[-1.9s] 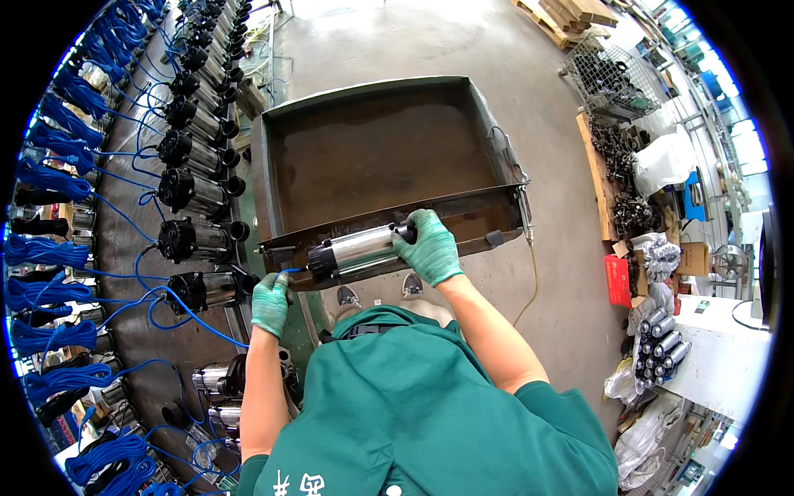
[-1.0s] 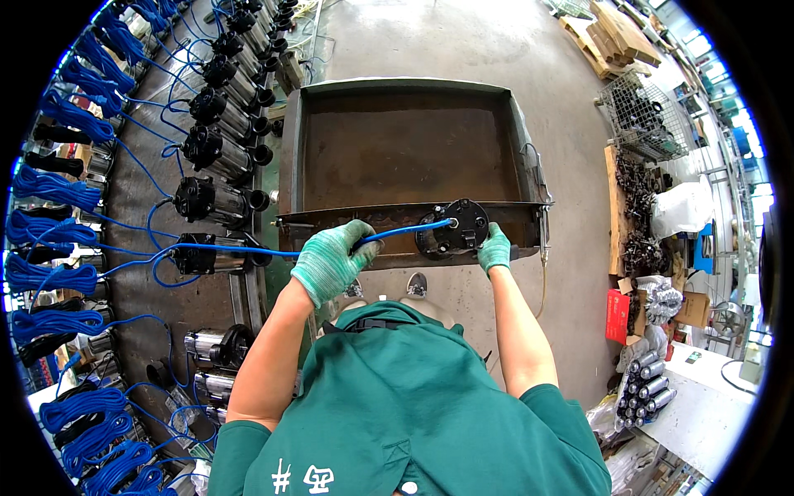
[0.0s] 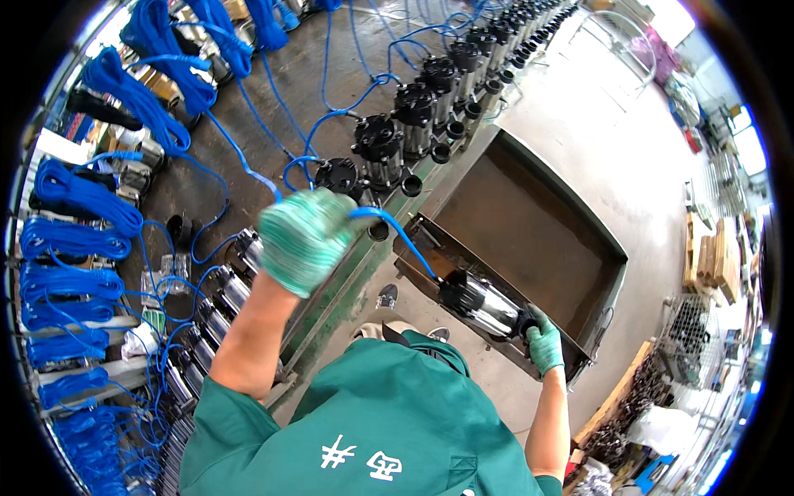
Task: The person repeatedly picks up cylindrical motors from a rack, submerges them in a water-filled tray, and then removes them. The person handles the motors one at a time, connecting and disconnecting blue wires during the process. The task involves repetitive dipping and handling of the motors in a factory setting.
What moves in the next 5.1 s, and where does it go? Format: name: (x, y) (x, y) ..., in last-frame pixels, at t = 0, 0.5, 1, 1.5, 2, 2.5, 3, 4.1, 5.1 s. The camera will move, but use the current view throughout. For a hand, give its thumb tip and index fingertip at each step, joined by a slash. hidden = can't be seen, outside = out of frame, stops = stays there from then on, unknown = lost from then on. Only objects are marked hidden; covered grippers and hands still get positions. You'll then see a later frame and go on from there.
steel and black pump motor with blue cable: (484, 304) (316, 237) (301, 222) (291, 223) stops
steel and black pump motor with blue cable: (340, 181) (340, 181) (340, 181) (345, 188) (369, 224) (477, 306) (480, 303) (466, 289) (467, 290)
thin metal test fitting rod: hidden hidden hidden hidden hidden hidden hidden (566, 365) (512, 334)
left hand: (361, 221)/(346, 207) (179, 154)/(170, 155) (226, 190)/(220, 198) (309, 172)/(320, 164) (353, 203)/(367, 235) (430, 246)/(435, 261) (431, 260)/(422, 273) (453, 293)/(440, 266) (450, 293)/(438, 264)
right hand: (532, 331)/(527, 307) (364, 262)/(363, 255) (311, 232)/(321, 228) (454, 285)/(449, 286) (466, 304)/(462, 297) (519, 335)/(523, 323) (518, 318)/(530, 312) (556, 370)/(557, 372) (523, 337)/(515, 335)

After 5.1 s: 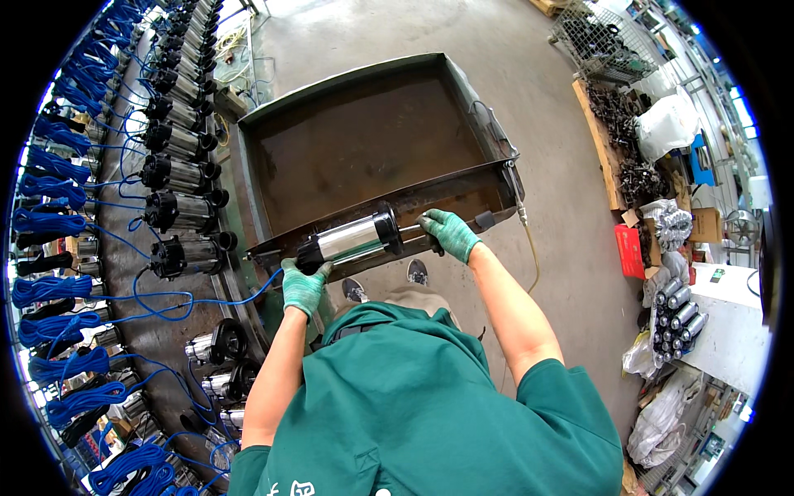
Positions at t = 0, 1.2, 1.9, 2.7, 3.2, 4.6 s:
right hand: (423, 221)/(419, 225) (424, 210)/(412, 210) (424, 219)/(423, 225) (427, 215)/(421, 217) (417, 210)/(429, 233) (500, 207)/(516, 197)

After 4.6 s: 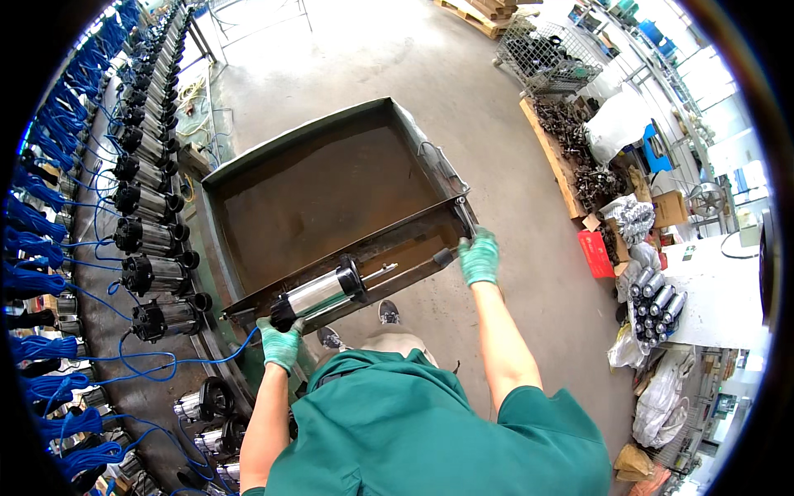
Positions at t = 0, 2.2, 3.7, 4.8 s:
metal air nozzle with yellow hose: (469, 223) (420, 293) (469, 228) (469, 228)
thin metal test fitting rod with crossbar: hidden hidden (237, 311) (269, 319)
left hand: (301, 321)/(279, 316) (300, 322)/(273, 317) (230, 308)/(233, 308) (252, 321)/(258, 325)
right hand: (457, 242)/(471, 230) (399, 255)/(393, 259) (340, 258)/(344, 257) (344, 255)/(348, 252)

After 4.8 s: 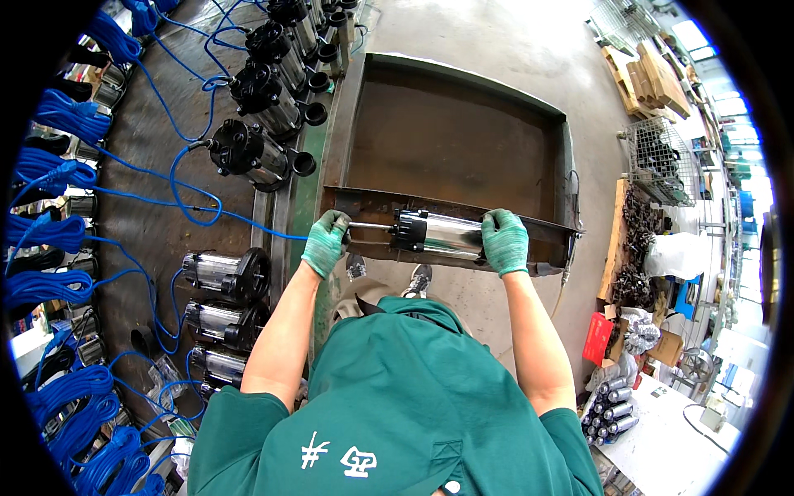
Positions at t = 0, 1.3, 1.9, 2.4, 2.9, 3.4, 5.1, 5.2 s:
left hand: (347, 216)/(349, 224) (361, 227)/(360, 222) (348, 232)/(347, 227) (350, 204)/(347, 228) (355, 232)/(357, 230) stops

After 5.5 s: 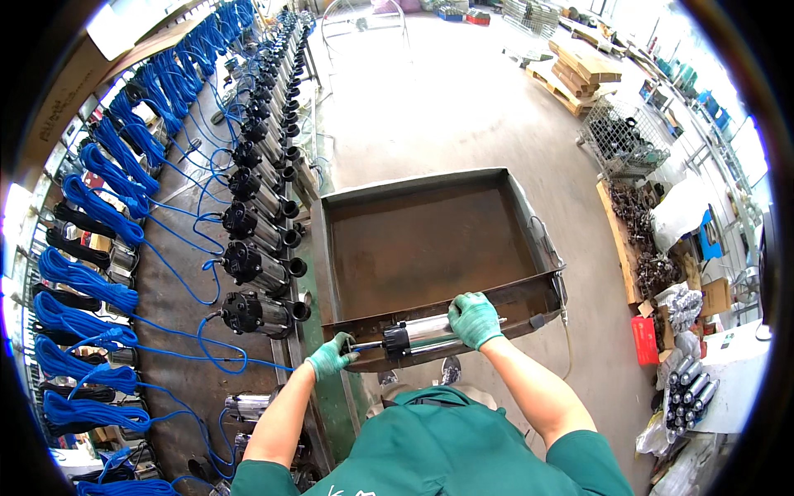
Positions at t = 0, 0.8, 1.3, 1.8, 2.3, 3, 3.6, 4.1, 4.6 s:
steel and black pump motor with blue cable: (424, 334) (425, 332) (426, 333) (428, 333) (443, 330) (443, 330) (428, 336) stops
metal air nozzle with yellow hose: (562, 300) (562, 300) (562, 300) (562, 300) (561, 286) (431, 345) (343, 382) (335, 372) (336, 377)
left hand: (357, 355)/(352, 343) (346, 353)/(340, 348) (351, 352)/(349, 348) (346, 353)/(347, 339) (318, 353)/(308, 338) (421, 350)/(410, 321) (331, 338)/(338, 346) (338, 336)/(346, 347) (340, 338)/(347, 346)
right hand: (453, 306)/(459, 309) (448, 307)/(453, 308) (448, 306)/(453, 308) (445, 307)/(450, 309) (550, 293)/(559, 291) (437, 371)/(436, 355) (457, 310)/(458, 304) stops

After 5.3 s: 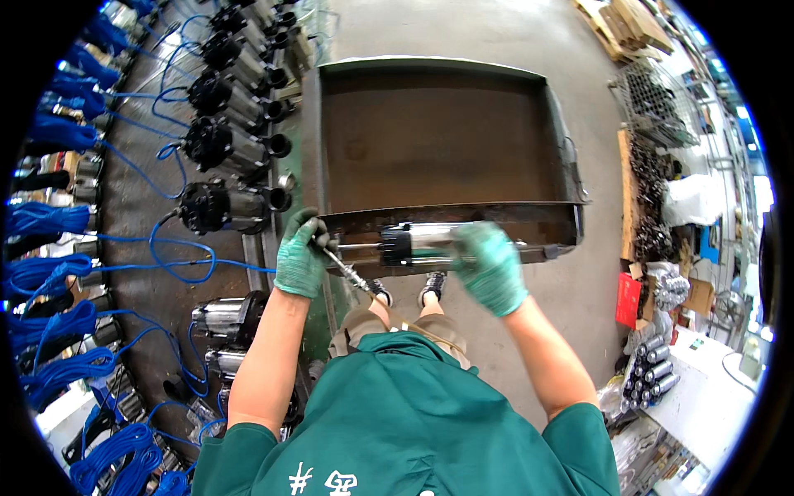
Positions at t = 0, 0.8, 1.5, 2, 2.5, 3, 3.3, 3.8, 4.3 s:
steel and black pump motor with blue cable: (428, 244) (428, 244) (435, 243) (495, 175) (455, 166) (431, 165) stops
metal air nozzle with yellow hose: (346, 269) (569, 226) (582, 232) stops
thin metal test fitting rod with crossbar: (359, 247) (359, 247) (351, 247) (397, 152) (390, 162) (372, 166) stops
left hand: (312, 221)/(313, 212) (343, 280)/(340, 266) (302, 271)/(295, 258) (314, 260)/(310, 248) (359, 193)/(353, 195) (352, 187)/(345, 198) (352, 188)/(344, 198) (347, 187)/(338, 199) (344, 187)/(334, 196)
right hand: (456, 251)/(453, 233) (569, 249)/(576, 246) (480, 242)/(480, 232) (555, 173)/(553, 169) (485, 156)/(487, 146) (462, 156)/(463, 145) (477, 168)/(479, 157) (543, 175)/(548, 183) (539, 175)/(544, 183)

